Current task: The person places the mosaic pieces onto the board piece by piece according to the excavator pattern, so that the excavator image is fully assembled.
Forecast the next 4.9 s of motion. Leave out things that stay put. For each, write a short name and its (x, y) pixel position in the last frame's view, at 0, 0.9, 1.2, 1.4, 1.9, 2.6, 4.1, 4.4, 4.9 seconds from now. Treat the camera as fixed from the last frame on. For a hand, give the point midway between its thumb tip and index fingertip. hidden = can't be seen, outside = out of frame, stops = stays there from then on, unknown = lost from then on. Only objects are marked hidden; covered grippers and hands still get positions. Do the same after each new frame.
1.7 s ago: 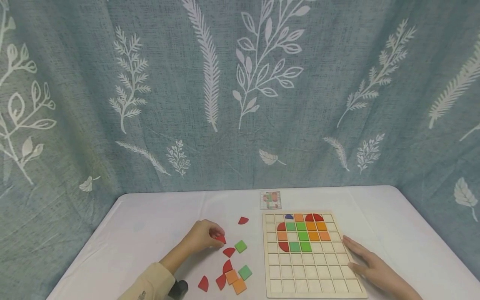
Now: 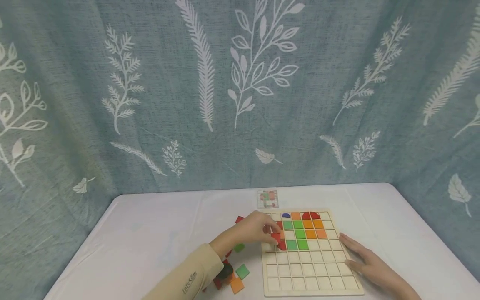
red quarter-circle tile: (276, 237) (312, 242) stops
red quarter-circle tile: hidden hidden hidden hidden hidden hidden (203, 281) (207, 268) (221, 252)
left hand: (269, 236) (304, 240) (306, 241) (306, 242) (306, 239) (274, 240) (196, 279) (201, 267) (215, 250)

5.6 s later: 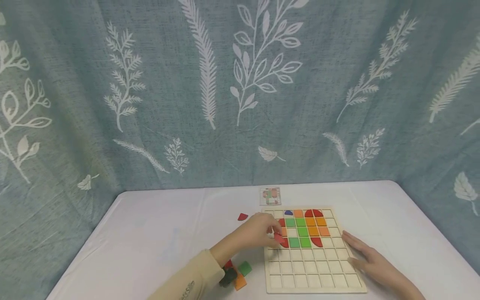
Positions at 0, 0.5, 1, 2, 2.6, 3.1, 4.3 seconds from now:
red quarter-circle tile: (279, 238) (311, 237) (327, 239) stops
left hand: (270, 238) (301, 237) (317, 239) (319, 238) (318, 239) (319, 241) (308, 232)

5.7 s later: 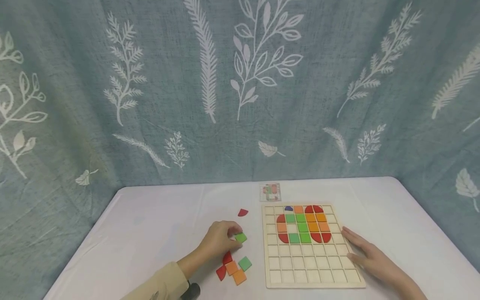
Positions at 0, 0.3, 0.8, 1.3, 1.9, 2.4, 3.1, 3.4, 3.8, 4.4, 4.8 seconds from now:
bright green square tile: (241, 238) (244, 237) (275, 250) (300, 274) stops
left hand: (234, 237) (237, 235) (266, 249) (289, 272) (291, 278) (279, 264) (291, 270) (268, 258) (244, 261) (288, 272) (294, 273)

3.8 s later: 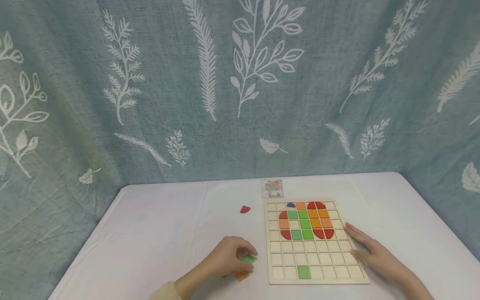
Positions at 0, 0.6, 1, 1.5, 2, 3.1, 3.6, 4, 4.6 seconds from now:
bright green square tile: (304, 272) (304, 272) (304, 272) (304, 272) (304, 271) (301, 258) stops
left hand: (247, 258) (290, 269) (296, 270) (297, 269) (297, 267) (298, 255) (257, 233) (226, 250) (221, 253)

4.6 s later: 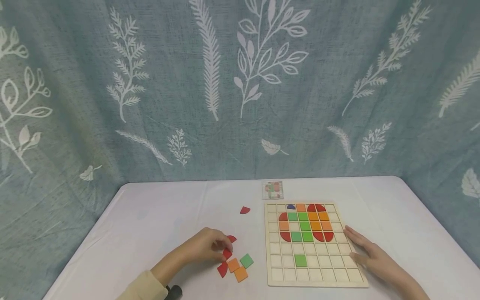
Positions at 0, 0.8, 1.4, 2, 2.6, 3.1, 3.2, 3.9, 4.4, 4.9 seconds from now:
red quarter-circle tile: (227, 253) (229, 255) (252, 251) (303, 267) (307, 274) stops
mint green square tile: (247, 261) (247, 261) (247, 261) (247, 261) (247, 261) (247, 260) (247, 259) (248, 258) (260, 255) (289, 251)
left hand: (221, 253) (224, 253) (249, 249) (297, 266) (297, 268) (290, 258) (278, 251) (244, 255) (255, 253) (285, 249)

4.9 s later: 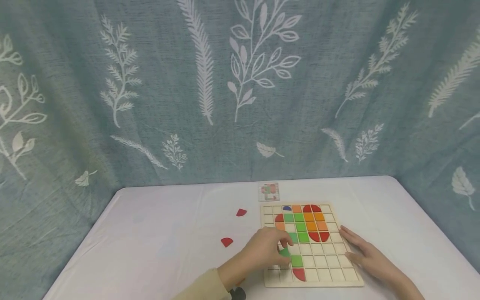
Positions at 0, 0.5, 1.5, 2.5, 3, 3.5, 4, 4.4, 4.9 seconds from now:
mint green square tile: (285, 253) (310, 266) (312, 274) stops
light orange square tile: (231, 267) (231, 267) (231, 267) (230, 270) (235, 269) (258, 259) (322, 266) (323, 274) (328, 276)
left hand: (281, 251) (301, 266) (307, 269) (222, 266) (226, 264) (251, 256) (311, 263) (312, 273) (315, 275)

